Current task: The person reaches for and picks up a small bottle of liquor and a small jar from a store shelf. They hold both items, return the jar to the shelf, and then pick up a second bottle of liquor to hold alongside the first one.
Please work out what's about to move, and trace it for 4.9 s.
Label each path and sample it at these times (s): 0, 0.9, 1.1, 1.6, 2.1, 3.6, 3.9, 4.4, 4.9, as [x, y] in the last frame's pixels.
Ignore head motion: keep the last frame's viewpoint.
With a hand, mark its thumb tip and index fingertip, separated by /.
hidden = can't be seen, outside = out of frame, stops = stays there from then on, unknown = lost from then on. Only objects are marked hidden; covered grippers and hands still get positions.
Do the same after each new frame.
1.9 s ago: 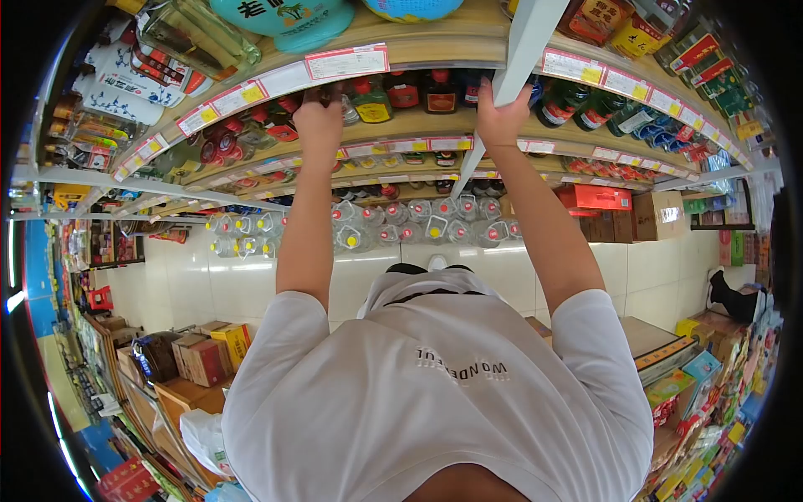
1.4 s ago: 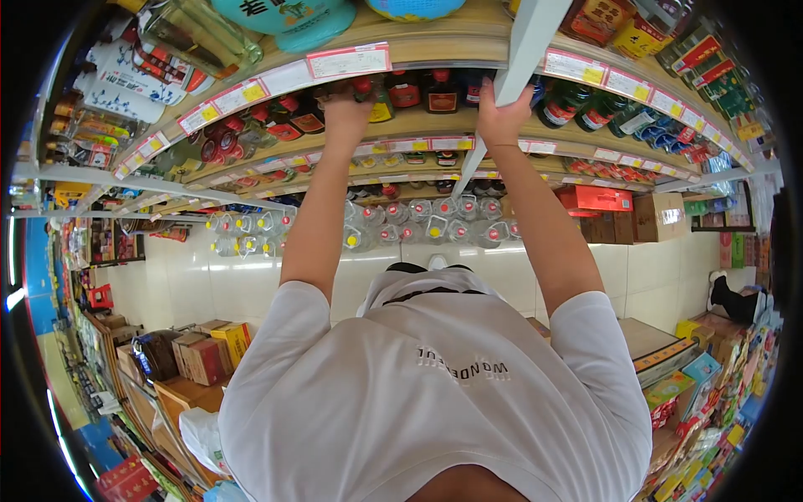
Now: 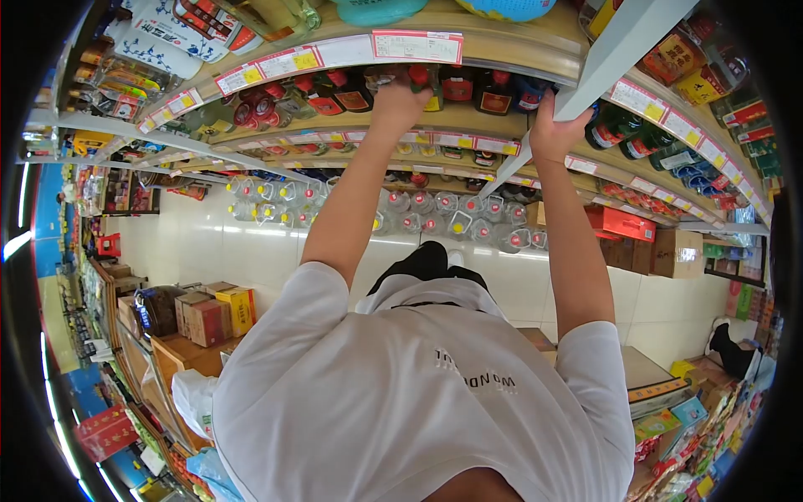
small green bottle with yellow label: [425, 92] [375, 139] [341, 164] [277, 180] [257, 181] [324, 98] stops
small dark bottle with orange-red label: [321, 98] [321, 98] [321, 98] [321, 98] [322, 99] [449, 115] [451, 99] stops
left hand: [429, 92]/[409, 75] [375, 131]/[370, 126] [330, 151]/[331, 150] [263, 171]/[266, 176] [239, 172]/[246, 176] [316, 92]/[305, 86] [315, 92]/[294, 80] [279, 127]/[272, 124] [259, 104]/[255, 106]
right hand: [545, 89]/[568, 98] [548, 92]/[578, 100] [521, 122]/[551, 133] [288, 98]/[304, 82] [298, 93]/[317, 80] [434, 101]/[454, 108] [442, 86]/[461, 80] [448, 83]/[460, 68] [449, 85]/[462, 80]

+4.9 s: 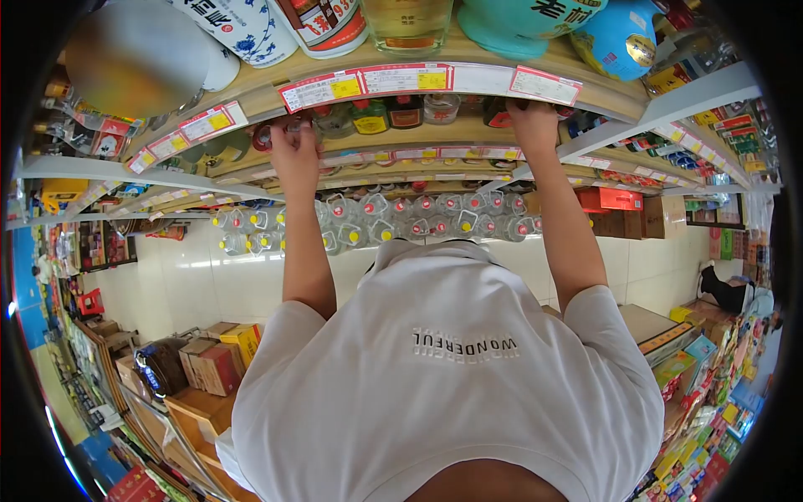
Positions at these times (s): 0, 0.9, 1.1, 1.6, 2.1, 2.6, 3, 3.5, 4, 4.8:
left hand: [308, 123]/[299, 126] [276, 173]/[272, 170] [316, 192]/[314, 186] [389, 215]/[386, 210] [385, 222]/[380, 217] [367, 222]/[364, 219] [364, 224]/[360, 220] [360, 222]/[359, 218] [370, 222]/[369, 220] [400, 255]/[397, 254]
right hand: [509, 104]/[519, 100] [502, 158]/[513, 153] [580, 248]/[592, 232] unknown

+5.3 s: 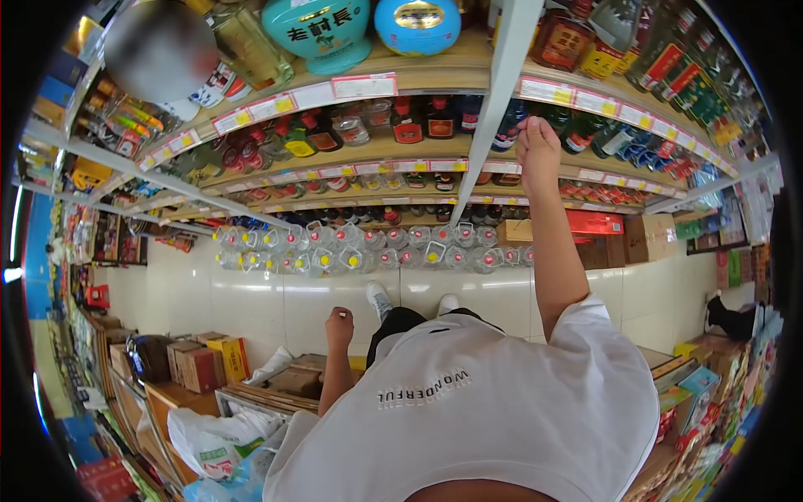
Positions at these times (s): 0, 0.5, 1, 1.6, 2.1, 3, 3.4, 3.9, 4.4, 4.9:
small dark bottle with red and gold label: [320, 133] [320, 133] [320, 133] [320, 133] [320, 133] [320, 133] [318, 127] [317, 165] [376, 251] [387, 263]
left hand: [348, 312]/[346, 313] [359, 314]/[358, 314] [366, 319]/[363, 319] [345, 194]/[329, 182] [319, 174]/[297, 166] [318, 129]/[297, 122] [320, 132]/[308, 134] [314, 160]/[303, 156] [336, 214]/[358, 215] [352, 233]/[364, 234]
right hand: [533, 116]/[521, 127] [479, 106]/[497, 111] [483, 96]/[485, 100] [478, 89]/[484, 89] [478, 89]/[487, 86] [482, 90]/[489, 88] [484, 93]/[491, 89] [486, 92]/[495, 91] [478, 94]/[489, 96] [490, 96]/[499, 95]

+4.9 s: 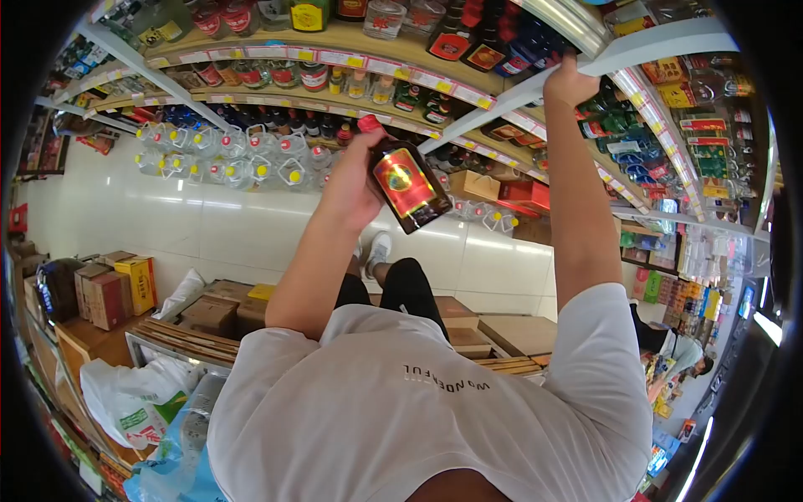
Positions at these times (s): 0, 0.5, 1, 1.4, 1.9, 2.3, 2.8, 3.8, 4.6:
small dark bottle with red and gold label: [405, 183] [382, 186] [380, 173] [372, 177] [362, 181] [369, 155] [368, 152] [396, 98] [402, 18]
left hand: [378, 132]/[392, 139] [356, 126]/[383, 136] [348, 116]/[390, 121] [345, 121]/[380, 132] [356, 124]/[375, 132] [371, 103]/[381, 109] [363, 96]/[368, 96] [375, 57]/[376, 60] [390, 4]/outside

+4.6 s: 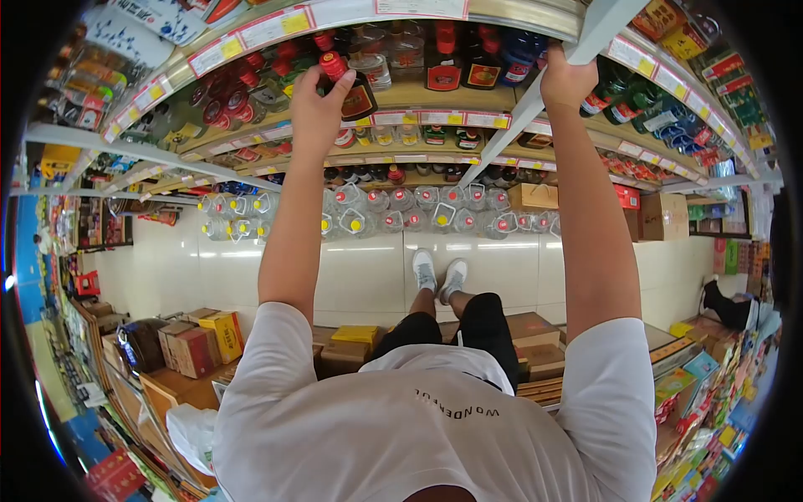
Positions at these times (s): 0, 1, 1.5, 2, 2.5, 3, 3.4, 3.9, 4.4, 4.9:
small dark bottle with red and gold label: [350, 95] [335, 77] [337, 77] [328, 74] stops
small clear bottle with gold cap: [371, 68] [371, 68] [371, 68] [371, 68] [380, 68] [380, 72] [383, 68] [378, 83] [406, 157] [420, 164]
left hand: [349, 72]/[333, 72] [336, 64]/[316, 61] [335, 63]/[312, 59] [377, 67]/[341, 52] [384, 63]/[364, 55] [395, 72]/[378, 64] [398, 69]/[372, 58] [394, 87]/[382, 67] [393, 155]/[398, 123] [361, 147]/[407, 110]

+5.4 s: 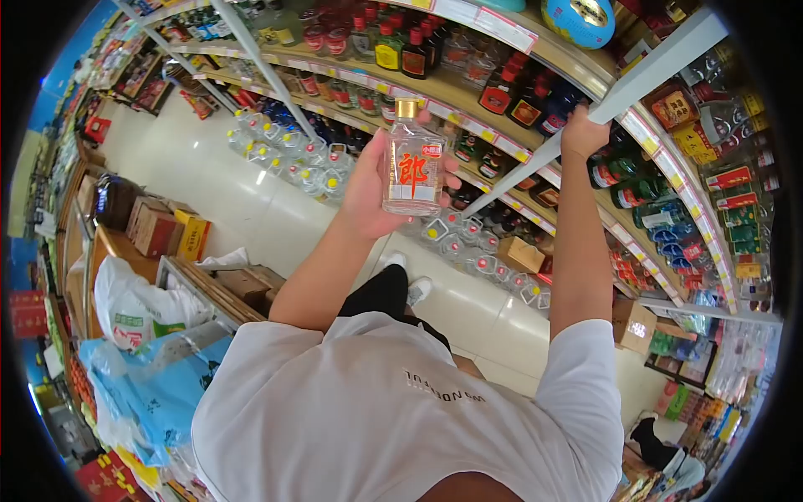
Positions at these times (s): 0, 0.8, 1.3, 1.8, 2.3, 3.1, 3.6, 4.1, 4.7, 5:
small clear bottle with gold cap: [413, 168] [415, 175] [415, 176] [419, 168] [403, 170] [400, 172] [411, 172] [407, 173] [402, 173] [393, 170]
left hand: [374, 126]/[425, 113] [384, 130]/[437, 126] [386, 130]/[439, 122] [397, 126]/[444, 122] [377, 123]/[432, 121] [373, 128]/[424, 122] [388, 131]/[438, 129] unknown

